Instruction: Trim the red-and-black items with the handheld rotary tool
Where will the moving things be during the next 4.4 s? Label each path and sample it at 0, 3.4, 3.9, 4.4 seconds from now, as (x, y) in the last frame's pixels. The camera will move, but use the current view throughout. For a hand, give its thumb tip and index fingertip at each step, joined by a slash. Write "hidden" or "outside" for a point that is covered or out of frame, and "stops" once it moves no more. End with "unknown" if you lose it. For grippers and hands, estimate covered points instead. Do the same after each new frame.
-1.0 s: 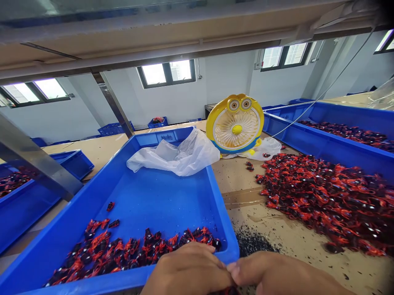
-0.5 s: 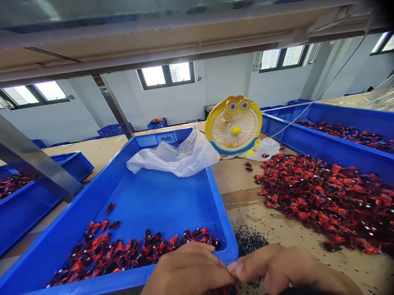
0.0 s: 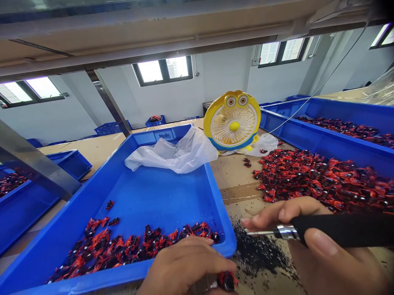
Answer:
black handheld rotary tool: (332, 231) hidden hidden (355, 274)
small red-and-black plastic piece: hidden (156, 230) (202, 247) (210, 271)
left hand: outside/(236, 274) (157, 241)/(158, 228) (212, 265)/(208, 238) (234, 290)/(231, 270)

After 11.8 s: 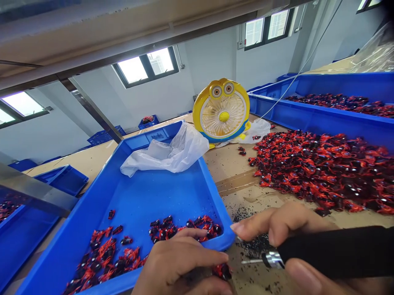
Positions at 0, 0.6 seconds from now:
black handheld rotary tool: (332, 252) (338, 211)
small red-and-black plastic piece: (222, 270) (219, 263)
left hand: outside/(231, 265) (229, 290)/(226, 259)
right hand: (283, 257)/(272, 249) (287, 214)/(271, 212)

